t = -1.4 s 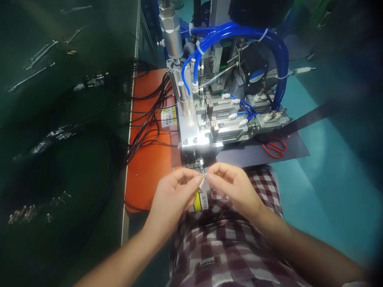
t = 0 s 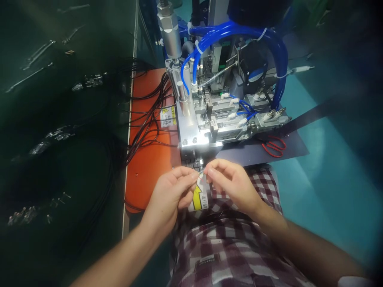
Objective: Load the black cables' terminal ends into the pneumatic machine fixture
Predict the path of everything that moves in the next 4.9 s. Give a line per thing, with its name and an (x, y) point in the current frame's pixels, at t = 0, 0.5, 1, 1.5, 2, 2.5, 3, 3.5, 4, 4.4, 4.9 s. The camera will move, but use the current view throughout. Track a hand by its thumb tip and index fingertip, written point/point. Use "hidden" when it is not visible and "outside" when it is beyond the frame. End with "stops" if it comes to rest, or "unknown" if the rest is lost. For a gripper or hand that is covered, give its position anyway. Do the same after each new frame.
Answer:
small silver metal connector: (201, 175) (202, 177) (206, 181) (205, 178) (203, 181) (203, 177) (207, 185) (208, 182) (202, 180) stops
left hand: (199, 174)/(196, 182) (201, 177)/(198, 185) (206, 182)/(202, 189) (206, 182)/(201, 188) (204, 180)/(200, 185) (204, 177)/(199, 181) (207, 183)/(204, 189) (205, 181)/(201, 185) (203, 177)/(199, 182) stops
right hand: (206, 170)/(207, 177) (203, 173)/(207, 181) (203, 174)/(209, 182) (207, 174)/(210, 180) (204, 178)/(208, 186) (204, 176)/(208, 183) (205, 181)/(209, 186) (209, 172)/(212, 180) (208, 180)/(206, 183) (205, 178)/(206, 182) (208, 183)/(208, 191)

